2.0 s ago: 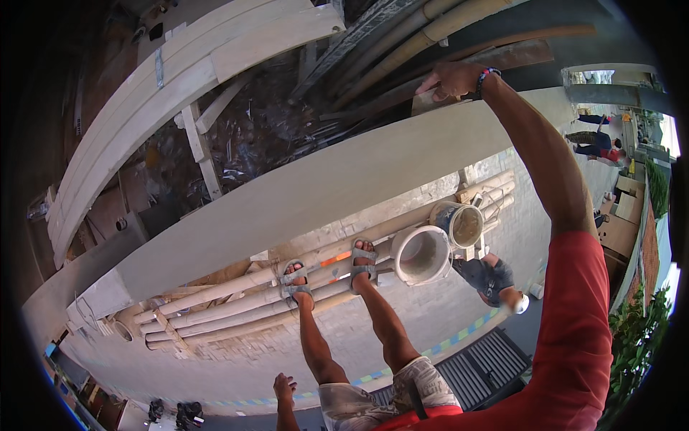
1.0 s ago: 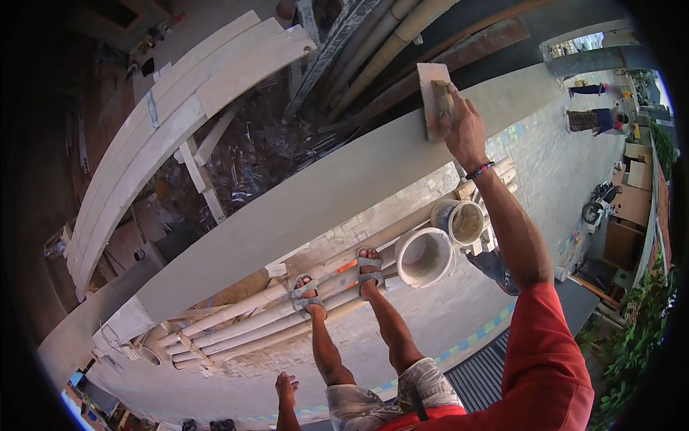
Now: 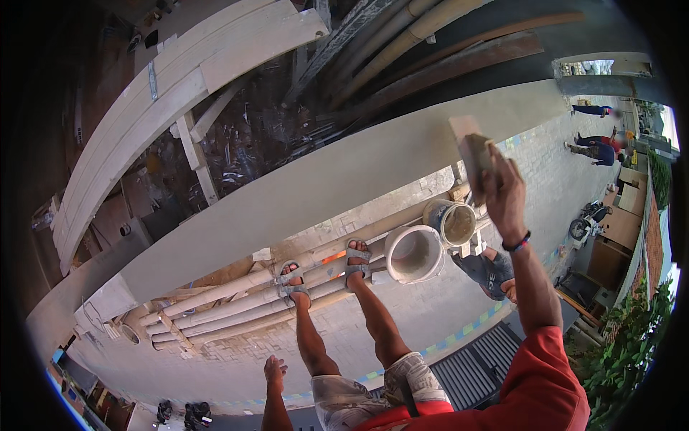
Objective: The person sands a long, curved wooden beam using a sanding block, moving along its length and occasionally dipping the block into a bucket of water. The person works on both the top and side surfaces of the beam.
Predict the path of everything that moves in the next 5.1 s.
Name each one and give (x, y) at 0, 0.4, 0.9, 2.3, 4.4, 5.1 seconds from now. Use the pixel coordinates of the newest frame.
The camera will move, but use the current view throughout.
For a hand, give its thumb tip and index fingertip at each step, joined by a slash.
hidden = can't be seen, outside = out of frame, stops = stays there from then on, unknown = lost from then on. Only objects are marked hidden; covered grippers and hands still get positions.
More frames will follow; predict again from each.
wooden plastering float: (474, 157) (448, 66) (433, 88) (461, 247) (440, 66) (442, 81)
left hand: (274, 356)/(274, 355) (279, 357)/(280, 356) (276, 360)/(276, 359) (326, 321)/(315, 302) (471, 168)/(478, 135) (472, 177)/(479, 142)
right hand: (489, 171)/(492, 145) (454, 57)/(453, 61) (434, 81)/(430, 82) (467, 265)/(478, 236) (454, 59)/(438, 50) (452, 75)/(435, 69)

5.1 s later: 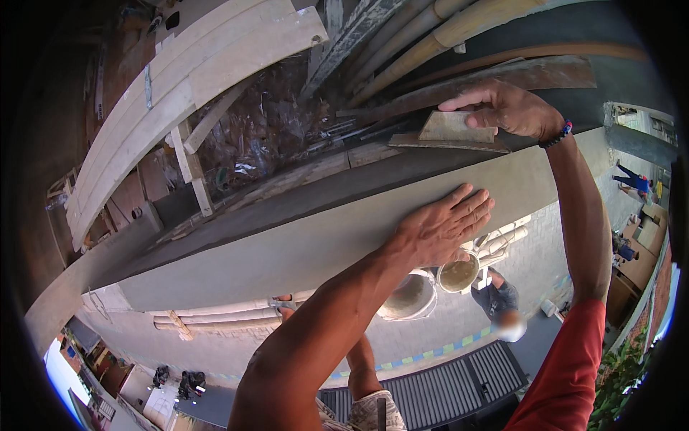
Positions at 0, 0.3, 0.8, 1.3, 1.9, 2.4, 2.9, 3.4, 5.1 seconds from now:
wooden plastering float: (452, 134) (419, 154) (446, 160) (352, 159) (385, 172) (414, 149) (529, 110) (428, 350) (408, 290)
left hand: (468, 257)/(489, 213) (469, 257)/(491, 216) (468, 261)/(490, 219) (470, 258)/(491, 215) (477, 249)/(497, 214) (468, 258)/(489, 219) (456, 255)/(476, 214) (448, 243)/(472, 199) (455, 224)/(484, 184)
right hand: (466, 129)/(446, 112) (430, 145)/(406, 130) (457, 154)/(432, 146) (365, 154)/(342, 141) (390, 164)/(365, 159) (421, 138)/(395, 130) (534, 106)/(522, 75) (427, 351)/(428, 341) (364, 293)/(374, 296)

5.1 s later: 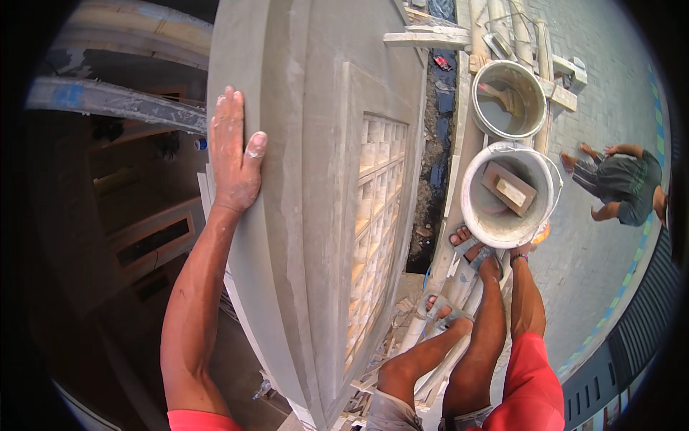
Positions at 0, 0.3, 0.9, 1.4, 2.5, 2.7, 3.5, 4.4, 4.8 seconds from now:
gray-white sanding block: hidden (495, 285) outside outside outside (235, 58) outside outside outside
left hand: (251, 146)/(225, 106) (260, 158)/(226, 119) (291, 165)/(258, 125) (300, 177)/(269, 135) (298, 184)/(266, 138) unknown
right hand: (482, 239)/(492, 230) (502, 275)/(496, 269) outside (268, 14)/outside (277, 10)/outside (256, 34)/(233, 22) (269, 5)/outside outside outside

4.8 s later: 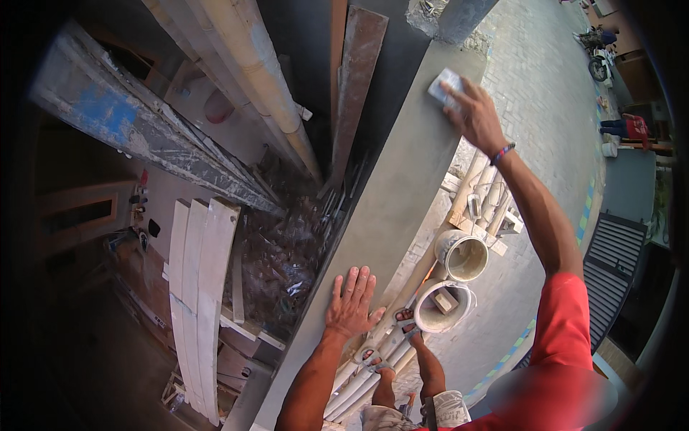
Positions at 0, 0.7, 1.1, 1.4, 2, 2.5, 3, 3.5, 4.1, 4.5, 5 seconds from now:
gray-white sanding block: (448, 89) (452, 105) (452, 112) (439, 138) (382, 227) (453, 93) (461, 76) (445, 111) (372, 234) (354, 274) (389, 226)
right hand: (445, 111)/(439, 88) (448, 129)/(442, 105) (440, 141)/(437, 115) (430, 169)/(424, 144) (400, 214)/(387, 195) (440, 123)/(436, 101) (454, 99)/(452, 77) (435, 143)/(432, 117) (382, 241)/(367, 225) (370, 279)/(355, 268) (376, 247)/(366, 228)

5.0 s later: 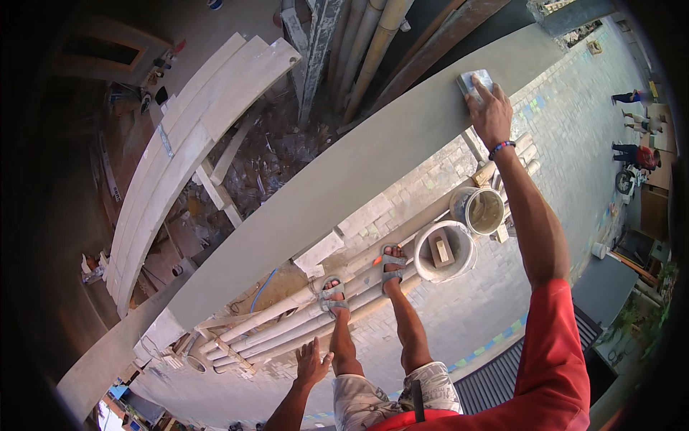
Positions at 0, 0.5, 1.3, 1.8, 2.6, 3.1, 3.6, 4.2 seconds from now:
gray-white sanding block: (476, 87) (363, 145) (337, 183) (383, 154) (373, 158) (331, 166) (326, 170) (317, 190)
left hand: (333, 354)/(314, 337) (329, 357)/(314, 347) (319, 368)/(309, 361) (316, 378)/(309, 372) (316, 385)/(311, 380) (317, 386)/(312, 382) (317, 384)/(314, 380) (308, 372)/(304, 367)
right hand: (453, 104)/(455, 83) (390, 144)/(381, 122) (357, 187)/(347, 164) (379, 178)/(371, 154) (361, 188)/(352, 162) (322, 194)/(313, 169) (326, 193)/(321, 170) (328, 207)/(318, 184)

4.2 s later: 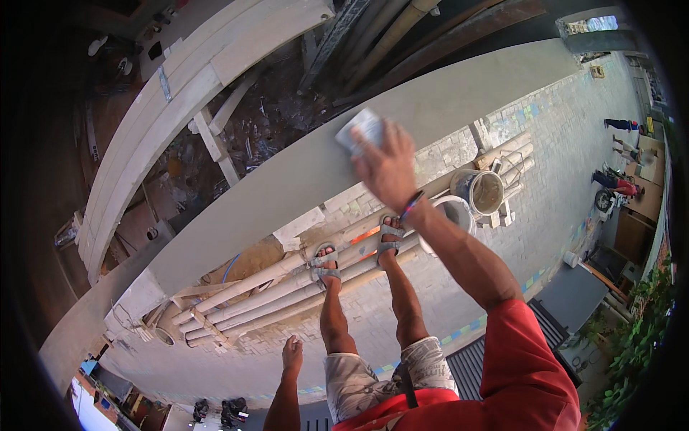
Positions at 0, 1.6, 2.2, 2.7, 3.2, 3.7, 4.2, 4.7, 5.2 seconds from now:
gray-white sanding block: (361, 134) (442, 100) (372, 133) (395, 122) (267, 198) (477, 84) (476, 95) (254, 219) (174, 266)
left hand: (299, 342)/(294, 337) (301, 343)/(296, 337) (283, 348)/(281, 343) (280, 344)/(278, 338) (285, 341)/(284, 335) (288, 340)/(287, 334) (293, 337)/(290, 332) (307, 339)/(305, 333) (312, 360)/(314, 355)
right hand: (368, 154)/(364, 127) (431, 122)/(432, 96) (369, 154)/(368, 127) (384, 141)/(388, 115) (280, 218)/(260, 197) (460, 91)/(471, 76) (458, 110)/(465, 89) (269, 235)/(246, 215) (188, 276)/(172, 266)

